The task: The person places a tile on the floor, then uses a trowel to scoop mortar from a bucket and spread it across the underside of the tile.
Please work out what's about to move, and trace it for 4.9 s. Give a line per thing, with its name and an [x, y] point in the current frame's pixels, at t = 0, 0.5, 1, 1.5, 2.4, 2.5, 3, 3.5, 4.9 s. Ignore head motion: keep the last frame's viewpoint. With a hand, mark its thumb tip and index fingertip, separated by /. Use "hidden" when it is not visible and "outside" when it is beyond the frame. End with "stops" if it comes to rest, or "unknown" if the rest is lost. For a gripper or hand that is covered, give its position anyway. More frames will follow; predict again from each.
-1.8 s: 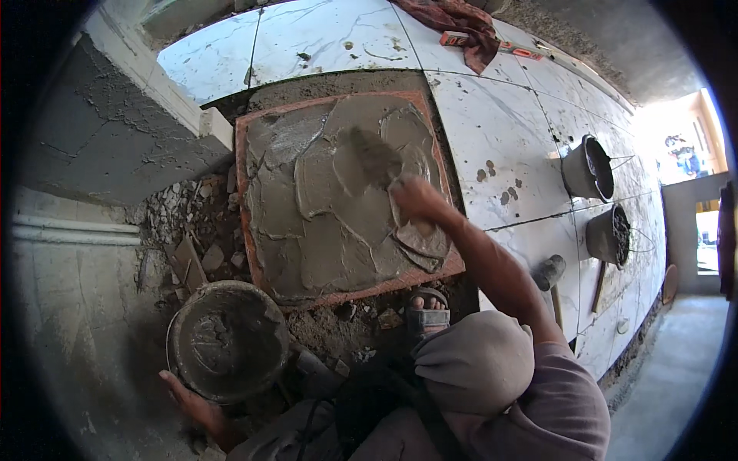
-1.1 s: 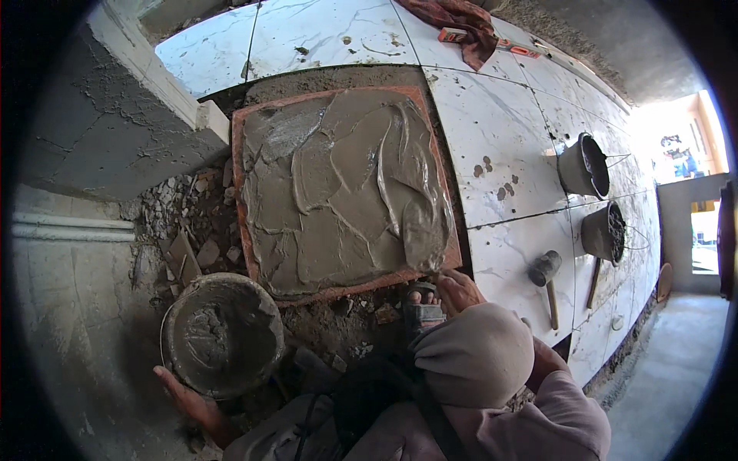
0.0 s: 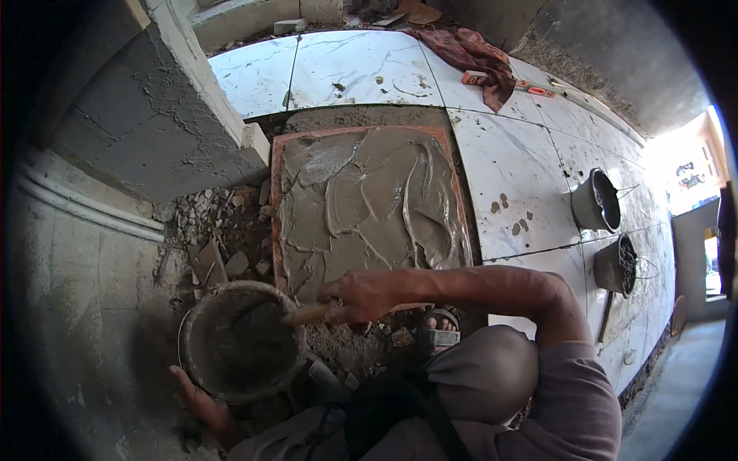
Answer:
wooden-handled trowel: [274, 323] [274, 316] [359, 290] [311, 293] [341, 285] [342, 266] [431, 204] [472, 121] [453, 144]
mortar-caked bucket with wire handle: [242, 341] [240, 336] [233, 338] [241, 322] [236, 335] [231, 338] [238, 340] [240, 344] [241, 354]
left hand: [204, 370]/[176, 361] [172, 372]/[179, 362] [163, 360]/[178, 344] [160, 350]/[179, 332] [157, 357]/[172, 337] [155, 357]/[171, 337] [161, 367]/[173, 348] [179, 372]/[168, 362] [165, 379]/[181, 372]
right hand: [333, 323]/[318, 306] [335, 319]/[311, 308] [425, 279]/[405, 259] [380, 285]/[360, 269] [404, 281]/[408, 276] [406, 274]/[407, 261] [441, 210]/[438, 196] [499, 153]/[493, 136] [480, 152]/[479, 147]

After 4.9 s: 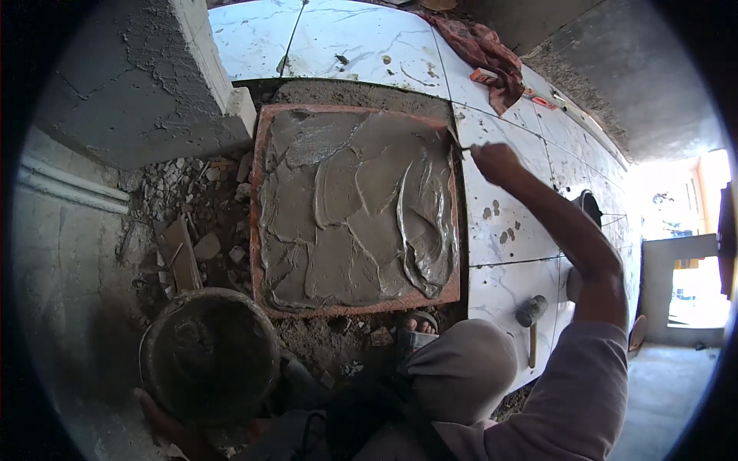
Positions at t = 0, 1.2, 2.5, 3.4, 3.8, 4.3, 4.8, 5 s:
wooden-handled trowel: [457, 144] [467, 123] [441, 105] [358, 115] [299, 174] [311, 94] [405, 135] [419, 181]
mortar-caked bucket with wire handle: [211, 356] [212, 361] [221, 375] [208, 371] [193, 322] [222, 372] [241, 322] [262, 289]
left hand: [134, 391]/[148, 377] [154, 403]/[151, 390] [160, 418]/[158, 405] [141, 413]/[149, 398] [99, 357]/[116, 337] [125, 401]/[142, 382] [118, 334]/[139, 317] [134, 290]/[151, 276]
right hand: [483, 158]/[483, 153] [504, 134]/[490, 127] [448, 102]/[446, 99] [407, 157]/[404, 136] [386, 232]/[368, 205] [333, 112]/[338, 106] [442, 179]/[439, 164] [448, 227]/[445, 209]

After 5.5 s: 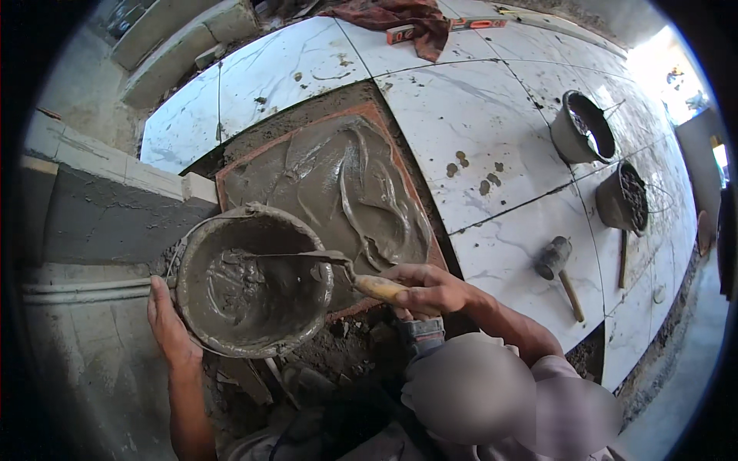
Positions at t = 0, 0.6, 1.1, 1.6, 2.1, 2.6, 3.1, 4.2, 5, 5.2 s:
square tile with mortar-coated terracotta back: [329, 196] [329, 196] [329, 196] [329, 196] [329, 196] [329, 196] [322, 223] [326, 220] [325, 218] [319, 219]
wooden-handled trowel: [323, 260] [391, 251] [569, 224] [574, 219] [564, 214] [564, 214] [564, 214] [619, 227] [323, 136] [282, 161]
mortar-caked bucket with wire handle: [254, 280] [311, 261] [519, 216] [538, 206] [516, 213] stops
left hand: [152, 282]/[171, 269] [209, 216]/[233, 223] [462, 169]/[478, 184] [487, 166]/[502, 179] [397, 222]/[396, 210] [240, 320]/[242, 319] [259, 323]/[264, 325] [265, 324]/[267, 327] [265, 333]/[264, 327] [265, 337]/[265, 330]
right hand: [401, 297]/[381, 285] [447, 279]/[417, 257] [602, 265]/[601, 253] [610, 229]/[621, 232] [510, 268]/[508, 250] [447, 271]/[453, 256] [443, 276]/[443, 266] [609, 271]/[612, 262] [358, 140]/[355, 124] [317, 155]/[313, 141]

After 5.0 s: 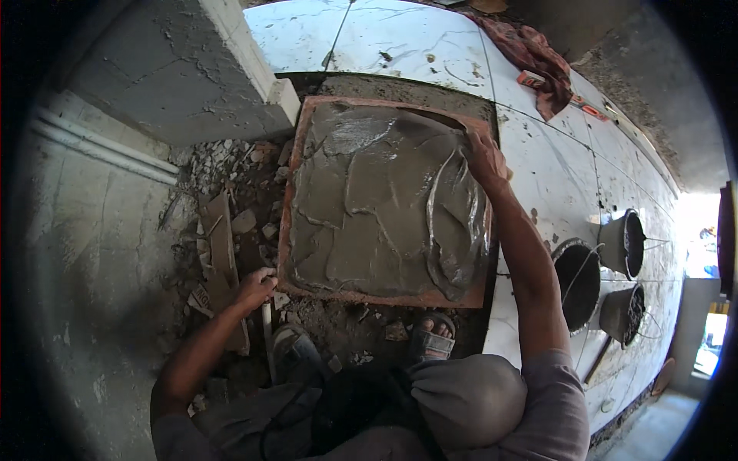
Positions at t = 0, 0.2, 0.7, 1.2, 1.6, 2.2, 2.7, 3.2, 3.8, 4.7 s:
wooden-handled trowel: [441, 127] [389, 125] [353, 121] [415, 191] [408, 201] [456, 269] [351, 305] [441, 303] [462, 305] [465, 314]
left hand: [273, 281]/[272, 273] [273, 286]/[272, 277] [273, 296]/[271, 285] [276, 285]/[274, 275] [272, 280]/[271, 270] [275, 268]/[272, 260] [274, 271]/[270, 263] [274, 266]/[271, 260] stops
right hand: [466, 150]/[471, 134] [423, 139]/[425, 124] [386, 126]/[380, 113] [461, 196]/[453, 182] [455, 209]/[446, 190] [472, 308]/[475, 292] [379, 314]/[370, 321] [457, 323]/[439, 324] [474, 334]/[464, 337] [482, 351]/[480, 353]

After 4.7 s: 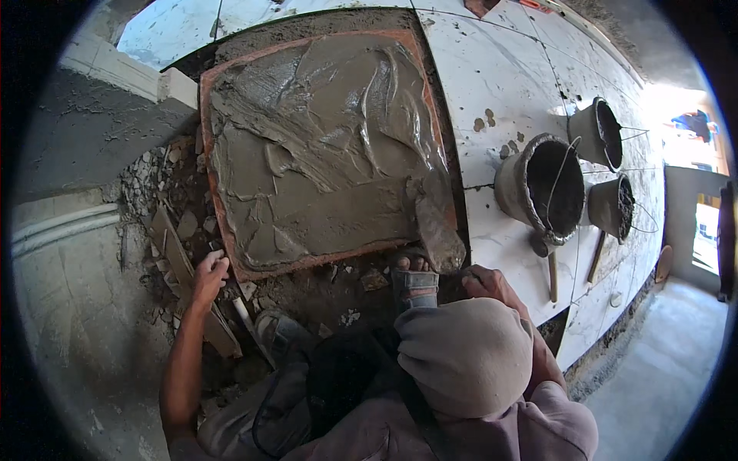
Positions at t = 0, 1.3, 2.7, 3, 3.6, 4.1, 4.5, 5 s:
wooden-handled trowel: [442, 242] [491, 238] [410, 172] [510, 86] [342, 92] [606, 214] [549, 210] [559, 220]
left hand: [227, 256]/[222, 251] [231, 256]/[229, 253] [225, 257]/[227, 254] [226, 256]/[229, 254] [227, 254]/[229, 250] [230, 256]/[232, 256] [228, 258]/[233, 260] [234, 253]/[239, 255]
right hand: [471, 280]/[471, 281] [519, 279]/[524, 265] [438, 229]/[443, 209] [462, 184]/[484, 156] [373, 140]/[386, 123] [601, 260]/[607, 251] [522, 235]/[523, 222] [456, 207]/[456, 204]

